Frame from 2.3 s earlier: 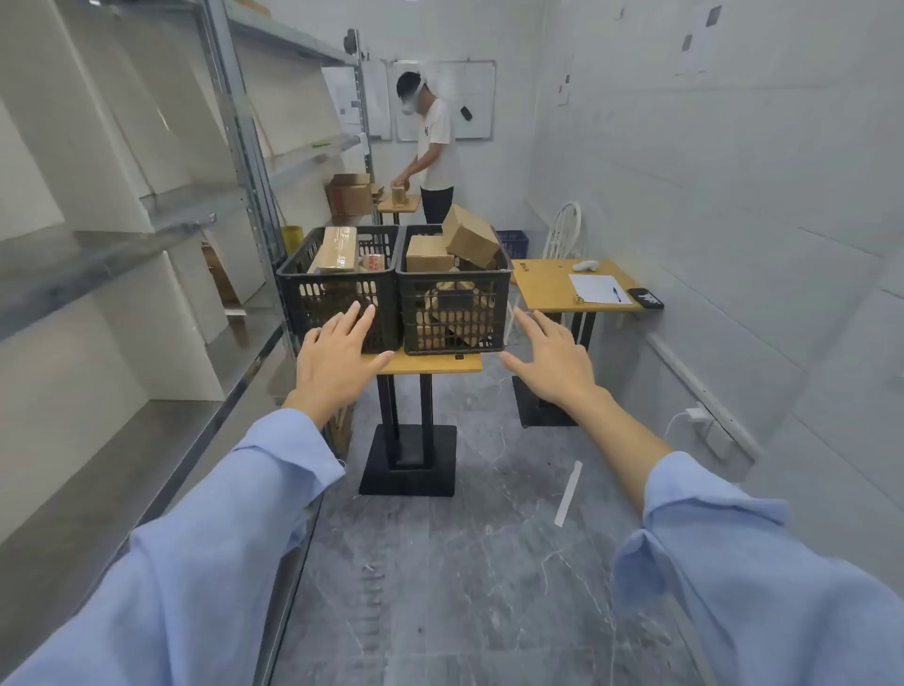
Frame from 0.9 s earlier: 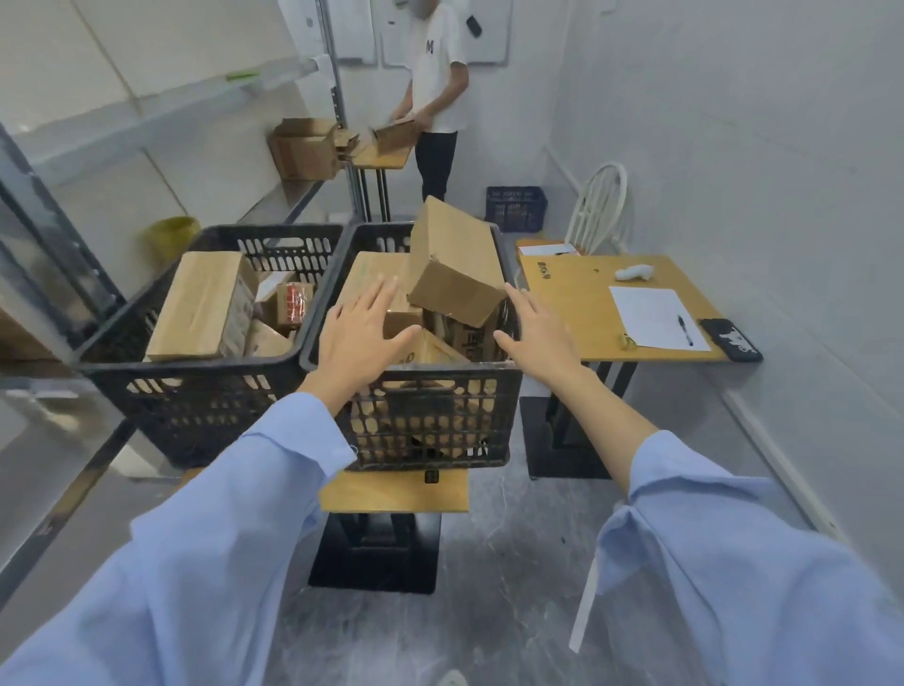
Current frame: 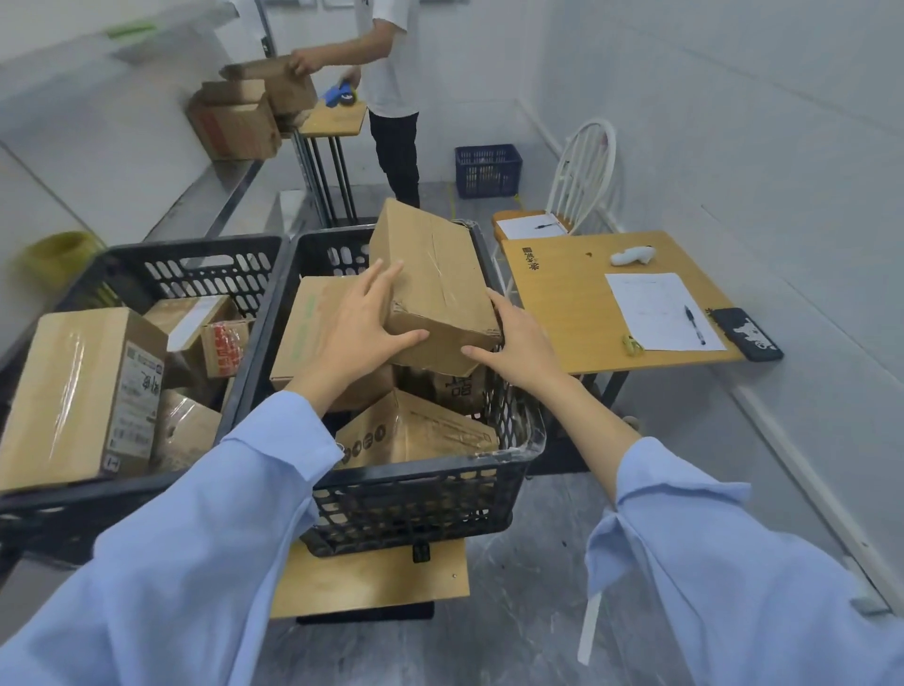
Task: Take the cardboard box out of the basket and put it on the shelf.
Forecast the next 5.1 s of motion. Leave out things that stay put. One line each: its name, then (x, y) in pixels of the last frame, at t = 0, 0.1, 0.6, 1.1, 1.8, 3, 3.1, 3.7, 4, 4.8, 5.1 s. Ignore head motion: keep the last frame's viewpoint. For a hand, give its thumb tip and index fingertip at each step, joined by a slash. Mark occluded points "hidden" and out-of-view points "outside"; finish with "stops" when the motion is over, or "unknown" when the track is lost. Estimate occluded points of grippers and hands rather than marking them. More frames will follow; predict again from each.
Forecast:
tall cardboard box labeled 7786: (434, 286) (435, 284) (419, 271) (271, 295) outside hidden hidden hidden hidden hidden hidden
left hand: (427, 326)/(398, 257) (427, 329)/(402, 262) (408, 333)/(377, 270) (266, 368)/(210, 326) outside unknown
right hand: (457, 348)/(486, 289) (455, 347)/(485, 290) (442, 341)/(469, 277) (342, 319)/(352, 269) outside unknown

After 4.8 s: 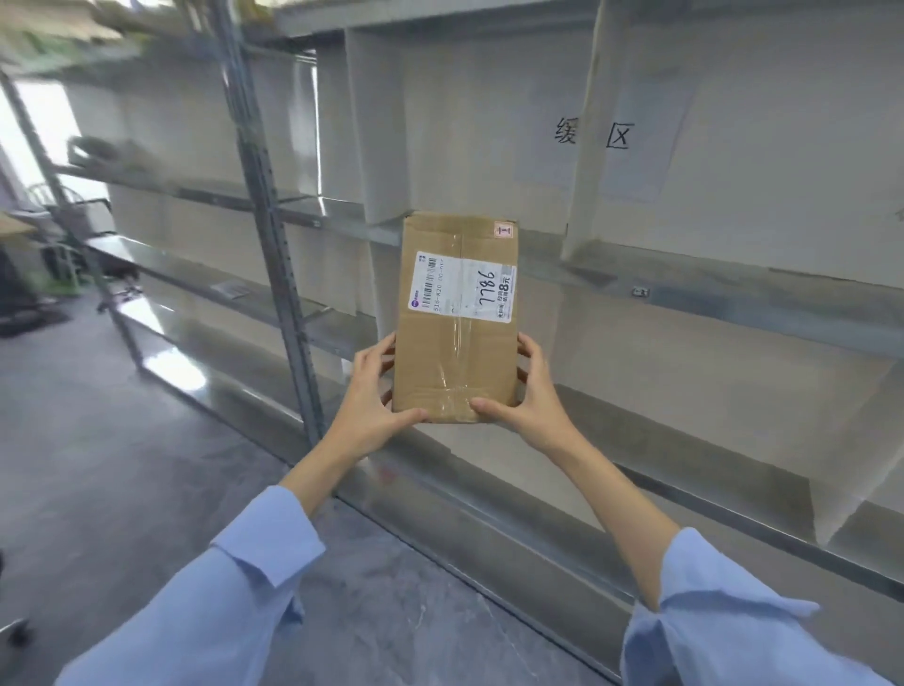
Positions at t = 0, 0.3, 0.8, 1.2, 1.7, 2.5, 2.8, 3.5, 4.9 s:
tall cardboard box labeled 7786: (456, 318) (327, 277) (211, 236) (220, 216) (265, 154) (297, 149) (300, 150) (282, 147) hidden
left hand: (436, 410)/(401, 332) (309, 364)/(277, 292) (193, 310)/(158, 253) (197, 277)/(173, 232) (225, 219)/(223, 199) (240, 221)/(249, 207) (243, 224)/(254, 212) (256, 229)/(273, 215) outside
right hand: (468, 403)/(513, 335) (344, 356)/(392, 292) (225, 296)/(268, 258) (232, 266)/(266, 239) (272, 198)/(302, 179) (307, 188)/(333, 167) (309, 189)/(337, 168) (307, 201)/(327, 184) outside

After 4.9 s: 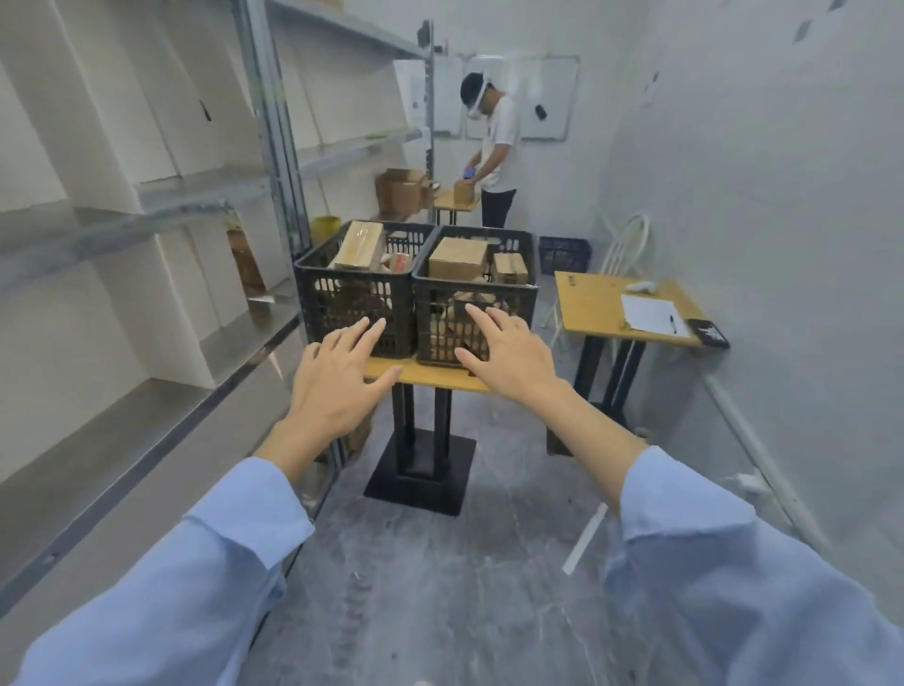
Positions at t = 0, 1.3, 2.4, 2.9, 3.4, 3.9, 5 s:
cardboard box with green and red printed tape: (458, 259) (458, 259) (466, 257) (468, 245) (447, 218) (361, 230) (196, 349)
left hand: (399, 361)/(381, 315) (455, 257)/(444, 240) (459, 267)/(447, 241) (459, 258)/(447, 232) (444, 234)/(423, 211) (375, 247)/(335, 221) (243, 366)/(139, 367)
right hand: (459, 345)/(471, 300) (477, 259)/(487, 240) (474, 272)/(491, 247) (477, 263)/(489, 240) (468, 229)/(476, 209) (396, 246)/(387, 211) (265, 331)/(205, 298)

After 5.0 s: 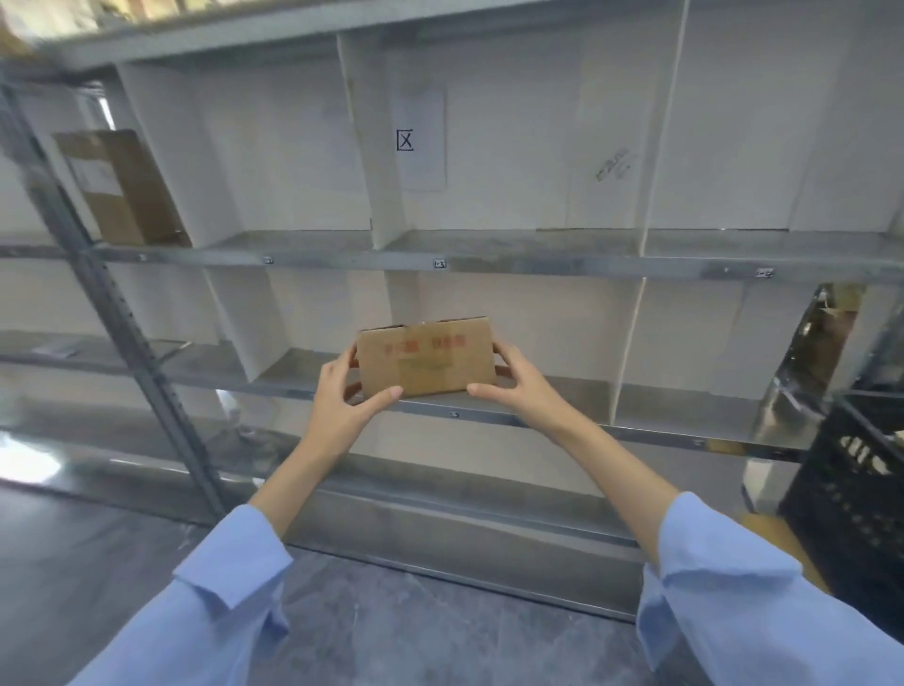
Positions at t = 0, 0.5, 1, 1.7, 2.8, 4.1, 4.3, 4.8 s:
cardboard box with green and red printed tape: (425, 358) (306, 368) (203, 368) (121, 352) (118, 342) (231, 348) stops
left hand: (402, 387)/(365, 339) (250, 419)/(210, 370) (127, 448)/(88, 410) (67, 429)/(0, 374) (55, 364)/(35, 331) (134, 352)/(136, 338) (127, 353)/(132, 339) (133, 345)/(155, 330)
right hand: (465, 385)/(481, 333) (313, 416)/(345, 351) (204, 439)/(227, 366) (106, 412)/(139, 339) (97, 347)/(128, 316) (193, 356)/(217, 336) (190, 354)/(217, 332) (171, 354)/(197, 343)

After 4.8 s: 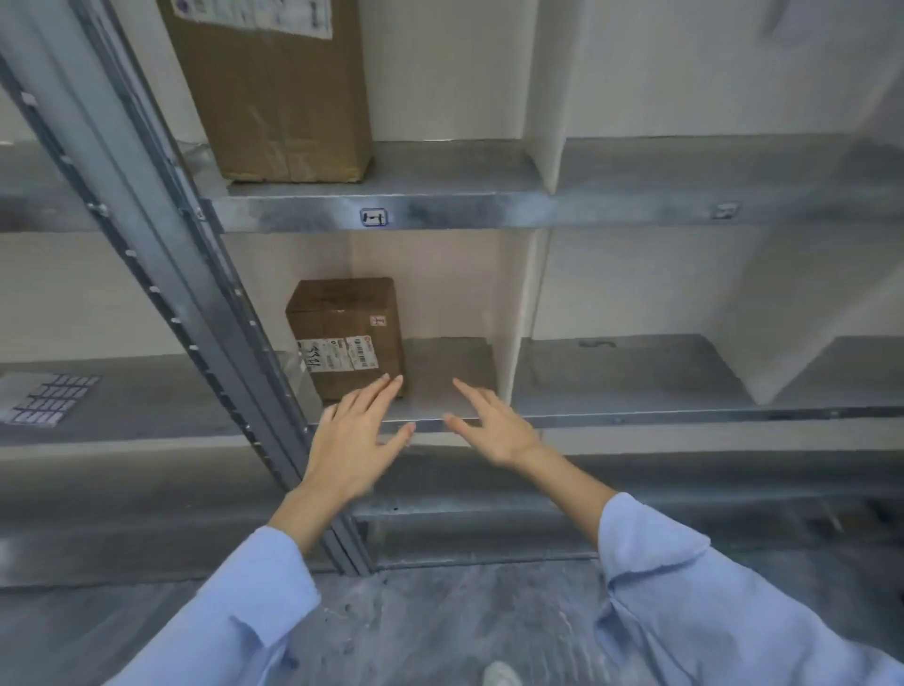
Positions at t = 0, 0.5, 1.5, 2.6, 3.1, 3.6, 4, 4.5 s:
left hand: (415, 422)/(402, 372) (766, 459)/(741, 393) outside outside outside outside outside outside
right hand: (443, 412)/(454, 376) (804, 470)/(835, 429) outside outside outside outside outside outside

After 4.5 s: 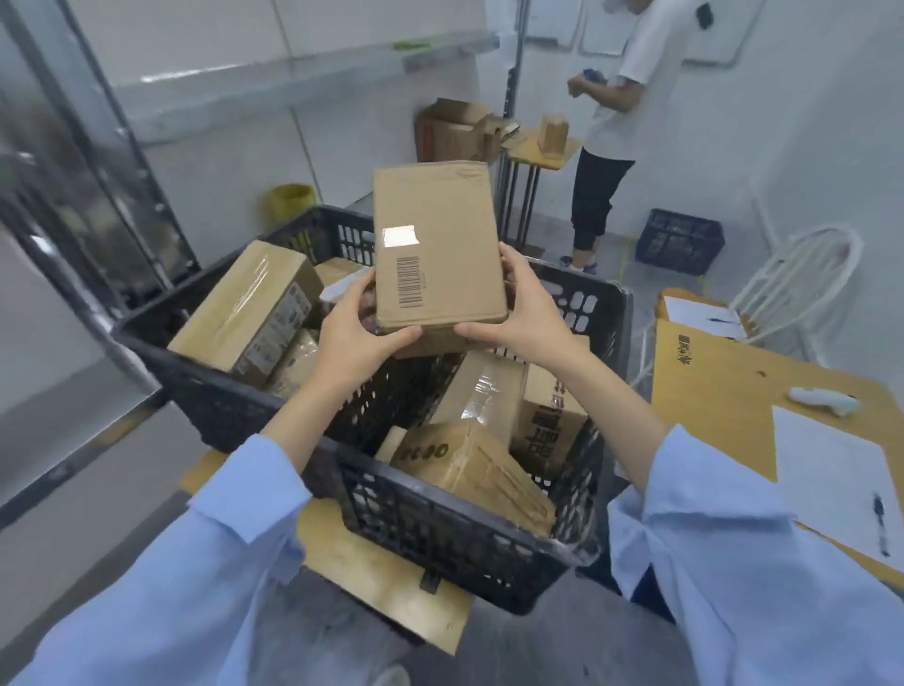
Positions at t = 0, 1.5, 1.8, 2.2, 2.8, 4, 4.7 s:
small cardboard box with barcode and 2-4 sticker: (438, 255) hidden hidden hidden hidden hidden outside

